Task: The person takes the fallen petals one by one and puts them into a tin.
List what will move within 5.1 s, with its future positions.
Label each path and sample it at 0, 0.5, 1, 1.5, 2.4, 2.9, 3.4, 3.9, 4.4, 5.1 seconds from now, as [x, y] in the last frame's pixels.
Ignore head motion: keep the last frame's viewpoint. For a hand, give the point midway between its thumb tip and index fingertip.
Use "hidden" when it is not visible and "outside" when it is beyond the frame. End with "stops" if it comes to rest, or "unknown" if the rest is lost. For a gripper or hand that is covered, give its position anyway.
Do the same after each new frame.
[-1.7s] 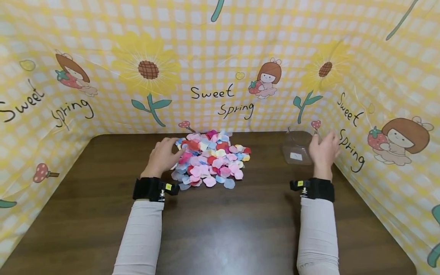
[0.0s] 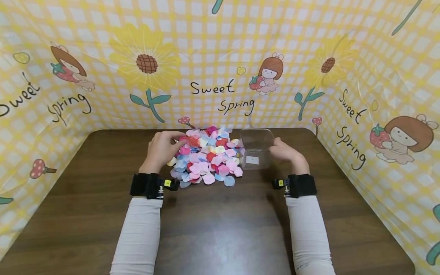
deep pink petal: [190, 141] [237, 139] [242, 153] stops
coral red petal: [195, 142] [195, 142] [195, 142] [195, 142] [191, 141] [192, 123] [236, 134] [256, 166] stops
red petal: hidden hidden hidden hidden hidden hidden hidden hidden [178, 144] [189, 131]
left hand: [181, 138] [228, 140] [224, 130] [183, 135] [181, 139] [185, 125] [228, 137] [199, 122] [172, 144] [180, 129]
right hand: [265, 144] [262, 144] [262, 142] [256, 131] [253, 140] stops

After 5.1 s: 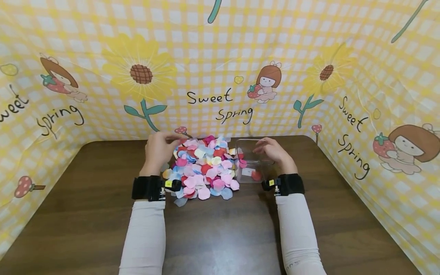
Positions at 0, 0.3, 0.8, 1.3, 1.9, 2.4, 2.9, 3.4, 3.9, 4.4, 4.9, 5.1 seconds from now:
red petal: [186, 140] [236, 141] [244, 172] [244, 172] [244, 172] [244, 172] hidden hidden hidden hidden hidden hidden
bright pink petal: [181, 162] [181, 162] [181, 162] [181, 162] [182, 156] [222, 139] [244, 177] stops
pale pink petal: hidden hidden hidden hidden hidden hidden hidden hidden hidden [174, 153] [221, 142] [239, 149]
left hand: [177, 139] [227, 142] [231, 151] [176, 156] [175, 152] [217, 141] [222, 145] [169, 152] [169, 162] [170, 153] [211, 142] [229, 148]

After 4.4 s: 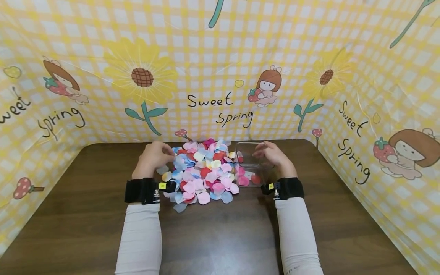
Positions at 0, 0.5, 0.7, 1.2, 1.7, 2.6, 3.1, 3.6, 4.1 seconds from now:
pale pink petal: [174, 155] [221, 144] [239, 152] [249, 175] [249, 175] [249, 175] [249, 175] hidden hidden
light blue petal: hidden hidden hidden hidden [181, 166] [181, 163] [199, 140] [238, 148] [245, 179]
left hand: [170, 155] [211, 145] [228, 151] [215, 147] [171, 155] [171, 161] [188, 140] [227, 149] [223, 150]

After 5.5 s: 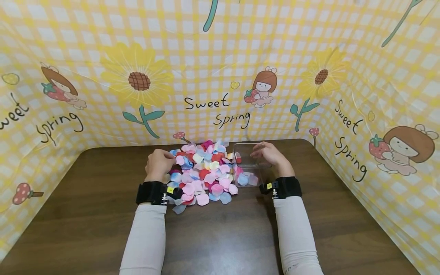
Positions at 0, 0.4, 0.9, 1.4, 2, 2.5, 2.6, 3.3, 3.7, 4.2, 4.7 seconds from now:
light pink petal: [180, 160] [180, 143] [224, 140] [246, 163] [241, 167] stops
light blue petal: hidden hidden hidden hidden hidden [181, 160] [181, 160] [182, 143] [225, 143] [249, 178] [249, 178]
left hand: [169, 158] [168, 142] [213, 139] [235, 158] [182, 143] [171, 157] [172, 158] [173, 144] [214, 145] [218, 152] [181, 159]

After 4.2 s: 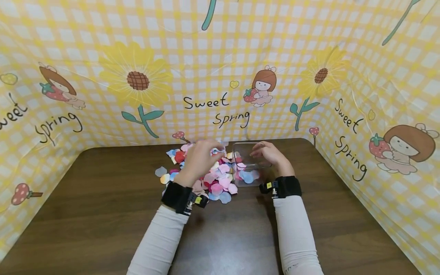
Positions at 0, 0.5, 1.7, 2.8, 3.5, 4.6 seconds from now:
light blue petal: hidden hidden [183, 158] [208, 143] [243, 179] [243, 179]
left hand: [218, 152] [180, 159] [174, 159] [199, 143] [227, 159] [201, 163]

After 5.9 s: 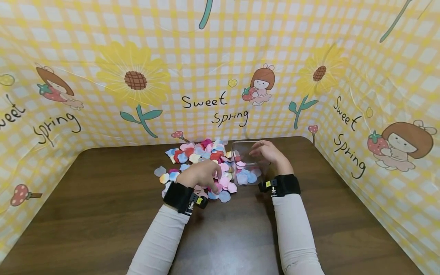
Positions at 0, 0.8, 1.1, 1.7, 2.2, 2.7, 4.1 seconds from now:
pink and white petal: [217, 187] [216, 151] [238, 152] [257, 175] stops
dark magenta petal: hidden [213, 184] [213, 184] [213, 184] [213, 184] [211, 171] [248, 167]
left hand: [212, 184] [207, 153] [226, 154] [210, 171] [204, 181] [202, 166] [204, 167]

